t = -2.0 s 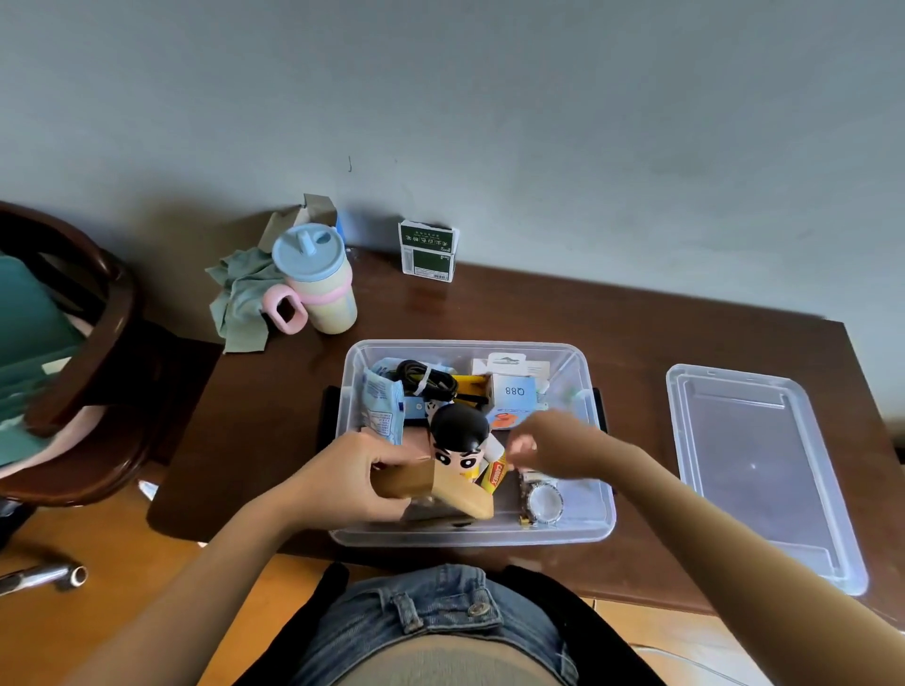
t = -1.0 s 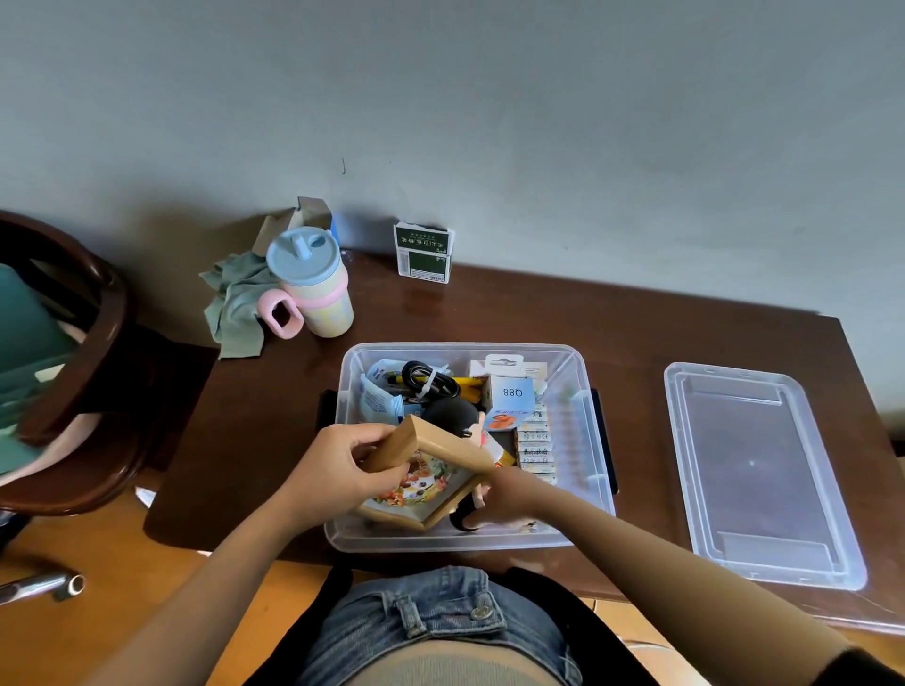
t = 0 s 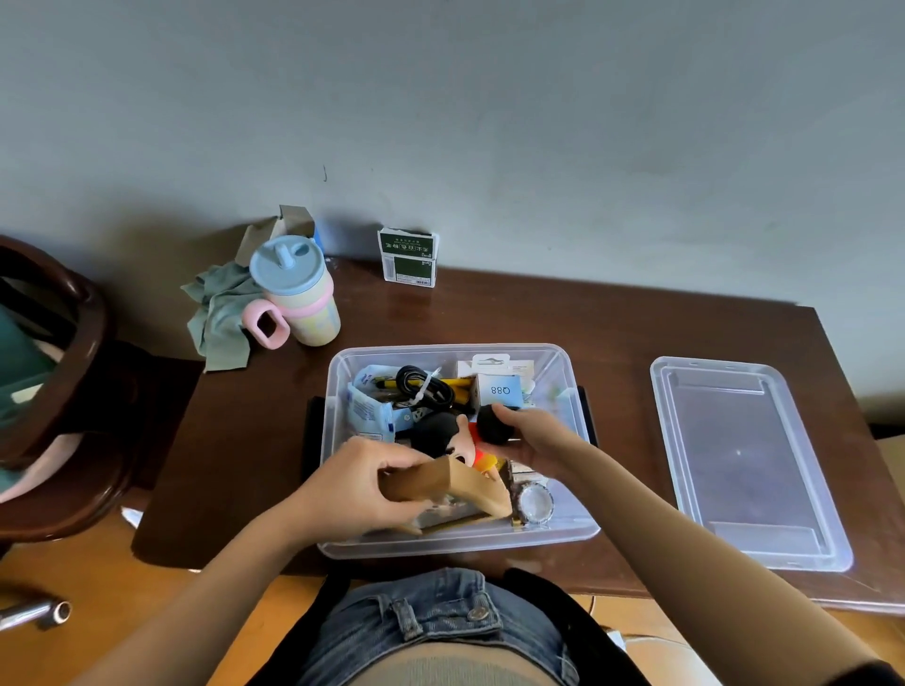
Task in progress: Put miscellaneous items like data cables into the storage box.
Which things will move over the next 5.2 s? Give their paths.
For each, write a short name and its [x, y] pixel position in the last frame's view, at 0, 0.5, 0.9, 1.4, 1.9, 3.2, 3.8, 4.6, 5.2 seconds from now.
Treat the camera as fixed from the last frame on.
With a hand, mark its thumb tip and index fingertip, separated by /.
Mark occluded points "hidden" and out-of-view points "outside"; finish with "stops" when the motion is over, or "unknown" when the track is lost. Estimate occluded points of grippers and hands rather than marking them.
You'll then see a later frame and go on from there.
wooden picture frame: [447, 489] [465, 513] [474, 517] [468, 517] [480, 518] stops
small round black object: [495, 423] [484, 408] [483, 408] [497, 424] [521, 454] [524, 452] hidden hidden hidden
blue wet wipes pack: [369, 414] [369, 414] [369, 414] [369, 414] [369, 414] [372, 437] [412, 418] [521, 448] [521, 448]
green panda puzzle cube: hidden hidden hidden [414, 428] [414, 428] [414, 428] [414, 428] [414, 428] [375, 428]
left hand: [430, 500]/[451, 479] [490, 520]/[472, 506] [494, 516]/[492, 502] [438, 517]/[416, 516] [449, 512]/[441, 489] [362, 443]/[387, 415] [401, 381]/[407, 377] [388, 444]/[378, 418] [387, 508]/[384, 444]
right hand: [487, 413]/[482, 420] [478, 393]/[473, 403] [476, 393]/[472, 401] [487, 408]/[480, 421] [509, 437]/[526, 452] [517, 425]/[527, 417] [436, 436]/[430, 397] [491, 408]/[485, 399] [386, 439]/[362, 400]

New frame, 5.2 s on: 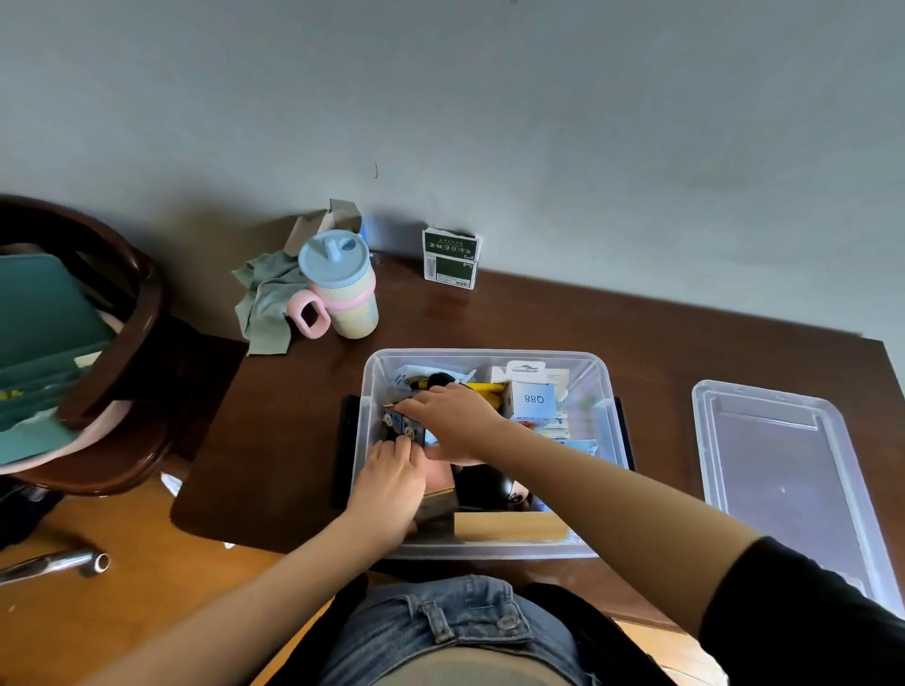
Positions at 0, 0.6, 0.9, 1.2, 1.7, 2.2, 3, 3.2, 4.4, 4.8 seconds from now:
green panda puzzle cube: [406, 426] [541, 431] [557, 452] [567, 482] stops
pink rose gift box with clear top: [434, 489] [433, 474] [431, 460] [422, 438] [445, 401] [494, 388] [419, 481] [417, 491] [429, 498] [429, 498]
left hand: [410, 507]/[413, 443] [430, 508]/[440, 420] [432, 505]/[436, 428] [444, 470]/[422, 385] [430, 369]/[410, 367] [440, 484]/[453, 485] [350, 458]/[364, 492] [371, 425]/[396, 439] [395, 466]/[401, 466] [405, 467]/[417, 447]
right hand: [415, 438]/[394, 397] [556, 420]/[538, 390] [581, 421]/[597, 405] [456, 467]/[450, 381] [443, 440]/[454, 355] [504, 399]/[518, 364] [413, 485]/[417, 437] [409, 512]/[411, 441] [432, 441]/[420, 439] [421, 443]/[418, 437]

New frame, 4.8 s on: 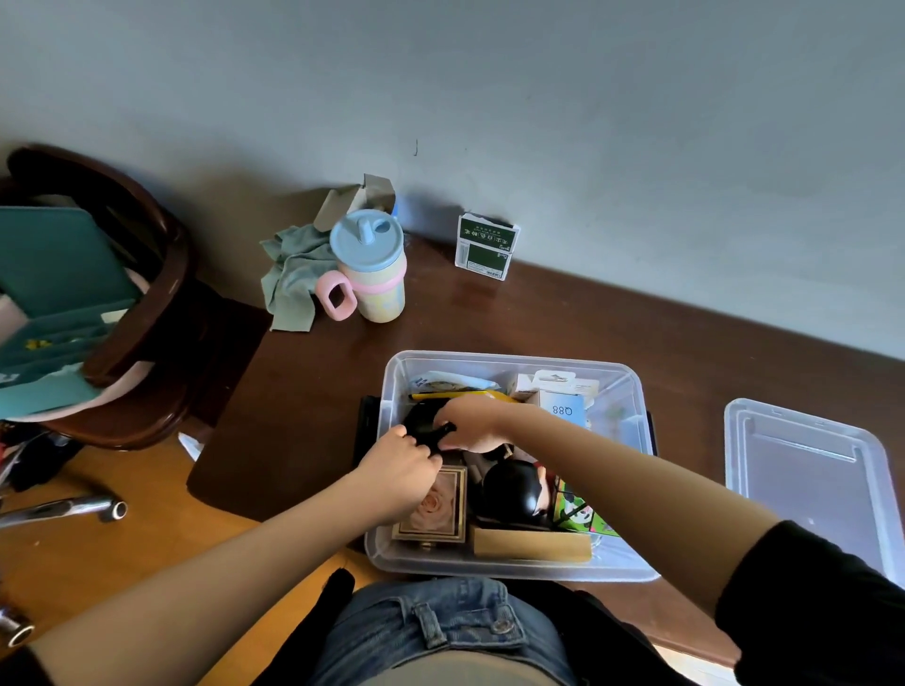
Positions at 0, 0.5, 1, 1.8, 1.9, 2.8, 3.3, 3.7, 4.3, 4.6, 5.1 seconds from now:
green panda puzzle cube: [583, 509] [583, 509] [583, 509] [643, 507] [644, 490] [597, 434] [518, 444] [493, 435] [484, 440] [463, 477] [459, 483]
coiled black cable: [428, 423] [507, 412] stops
left hand: [423, 462]/[436, 442] [446, 450]/[450, 445] [410, 411]/[447, 394] [532, 413]/[550, 394] [552, 421]/[571, 401] [575, 422]/[571, 398] [505, 426]/[505, 398] [483, 418]/[481, 369] [493, 421]/[510, 391] [492, 450]/[505, 432] [498, 455]/[500, 429]
right hand: [440, 439]/[437, 431] [556, 415]/[537, 418] [583, 440]/[586, 457] [620, 477]/[616, 448] [630, 467]/[628, 444] [600, 425]/[606, 386] [542, 443]/[536, 415] [511, 422]/[512, 406] [501, 446]/[512, 444] [496, 448]/[502, 443] [564, 427]/[548, 428]

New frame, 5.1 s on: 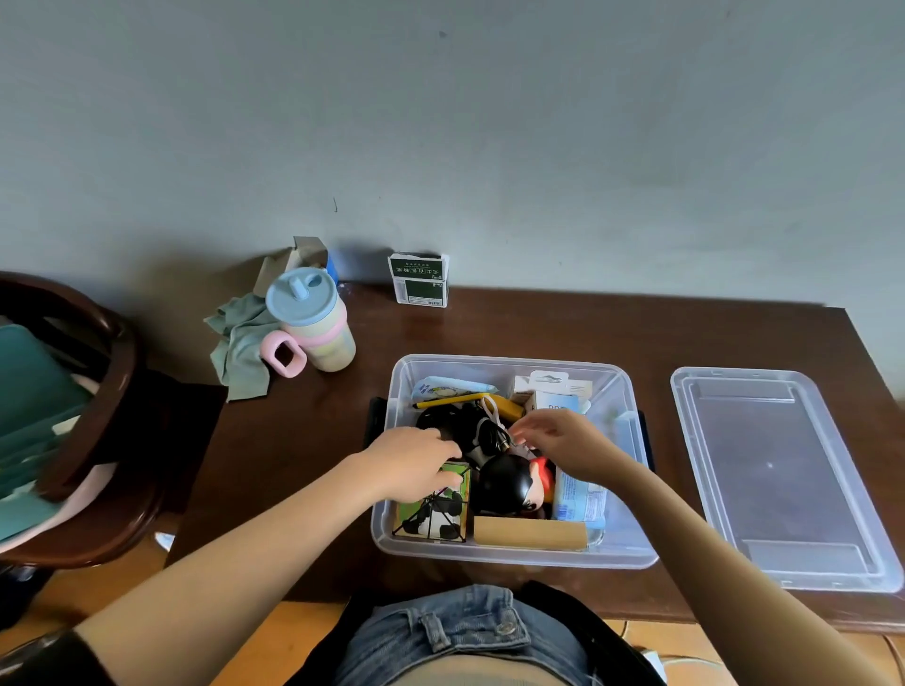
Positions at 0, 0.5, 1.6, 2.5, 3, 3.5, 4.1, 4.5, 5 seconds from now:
blue wet wipes pack: [580, 498] [580, 498] [583, 481] [472, 419] [485, 416] [508, 426] [460, 455] [388, 402] [377, 410]
blue wet wipes pack: [451, 388] [451, 388] [469, 381] [454, 401] [445, 413] [446, 423] hidden hidden hidden
left hand: [463, 470]/[463, 445] [467, 452]/[455, 435] [442, 378]/[442, 386] [446, 420]/[469, 404] [455, 420]/[464, 396] [435, 424]/[443, 404] [467, 431]/[471, 431] [400, 413]/[380, 383] [394, 423]/[372, 392]
right hand: [519, 429]/[505, 433] [504, 507]/[484, 455] [593, 442]/[576, 434] [462, 469]/[469, 470] [458, 437]/[499, 397] [519, 434]/[513, 418] [458, 402]/[467, 407] [459, 399]/[459, 394] [443, 424]/[429, 394]

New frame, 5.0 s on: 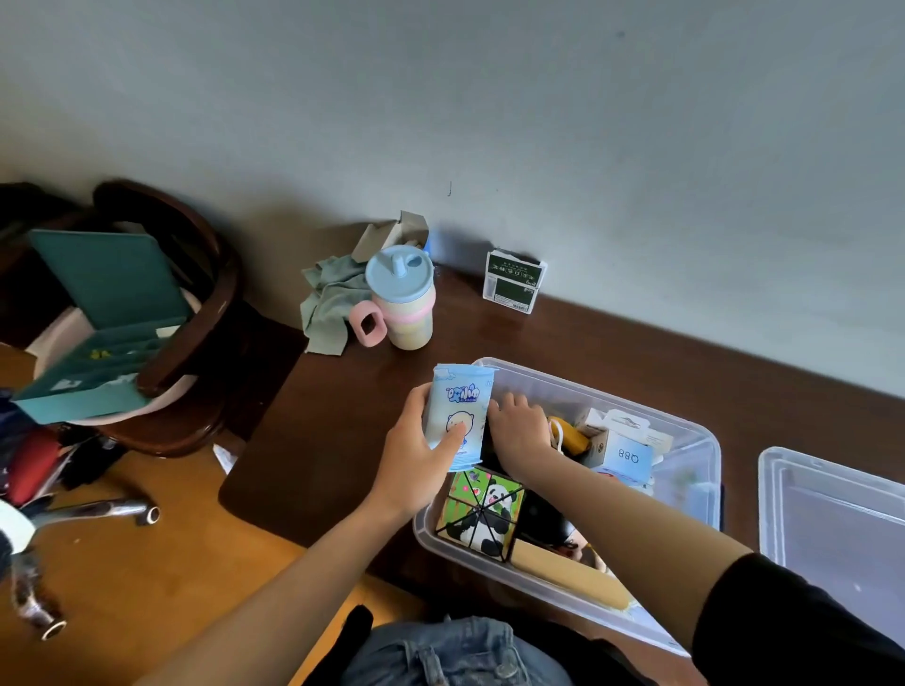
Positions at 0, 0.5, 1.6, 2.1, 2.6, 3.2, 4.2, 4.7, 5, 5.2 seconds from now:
blue wet wipes pack: [458, 414] [452, 423] [439, 430] [443, 423] [466, 421] [440, 416] [480, 417] [463, 426] [452, 420] [467, 412]
coiled black cable: hidden hidden [487, 437] [514, 437] [624, 514] [611, 540] stops
yellow utility knife: [524, 429] [524, 429] [524, 429] [524, 429] [524, 429] [524, 429] [524, 429] [531, 409] [534, 399] [536, 393]
left hand: [462, 424]/[448, 388] [456, 430]/[444, 394] [444, 436]/[432, 405] [450, 429]/[441, 402] [471, 427]/[465, 398] [446, 424]/[437, 395] [478, 419]/[468, 392] [463, 433]/[449, 410] [453, 427]/[440, 404] [466, 418]/[453, 393]
right hand: [501, 432]/[495, 399] [487, 432]/[467, 401] [508, 421]/[507, 408] [540, 423]/[546, 418] [652, 492]/[655, 485] [506, 425]/[511, 427] [617, 451]/[607, 456] [497, 418]/[492, 416] [505, 410]/[495, 406] [519, 399]/[539, 414]

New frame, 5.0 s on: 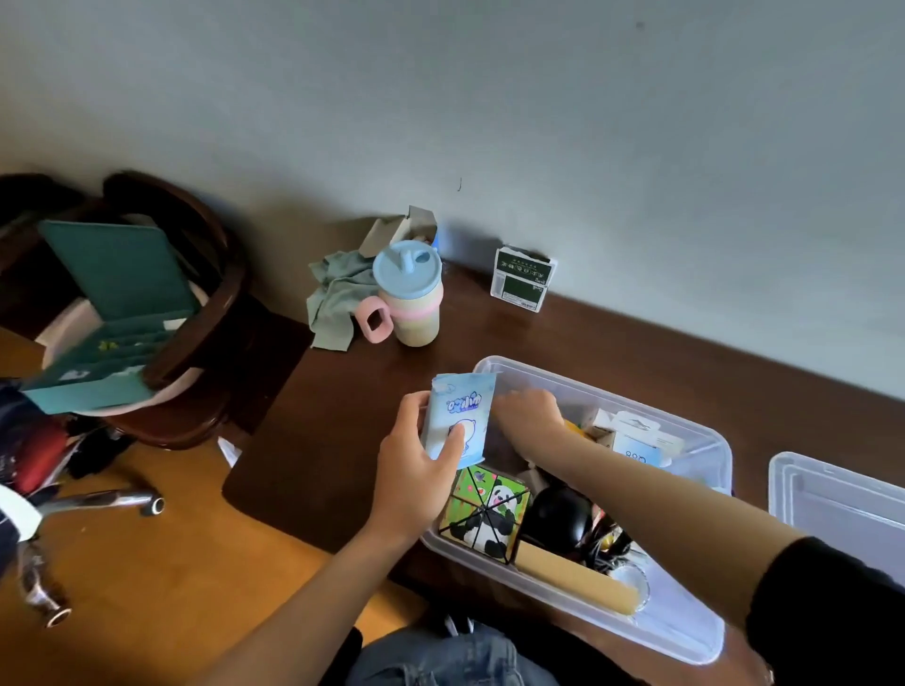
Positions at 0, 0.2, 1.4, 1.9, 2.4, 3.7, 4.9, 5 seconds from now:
black-haired cartoon boy figurine: [568, 519] [568, 519] [568, 519] [568, 519] [568, 519] [568, 519] [590, 515] [589, 506]
blue wet wipes pack: [458, 419] [475, 412] [528, 394] [533, 406] [519, 427] [511, 433] stops
black cable bundle with white tie: [551, 455] [551, 455] hidden [594, 443] [591, 448] [598, 455] [658, 493] [657, 498]
yellow utility knife: [543, 399] [544, 393] hidden [656, 564] stops
left hand: [458, 426]/[446, 403] [472, 417]/[459, 392] [493, 416]/[516, 354] [501, 432]/[534, 377] [499, 436]/[503, 416] [493, 442]/[527, 412] [588, 554]/[607, 492] [587, 552]/[606, 487]
right hand: [510, 409]/[500, 405] [526, 398]/[546, 414] [523, 443]/[529, 412] [575, 453]/[602, 451] [574, 457]/[597, 448] [576, 462]/[605, 464] [656, 505]/[669, 471] [651, 511]/[669, 479]

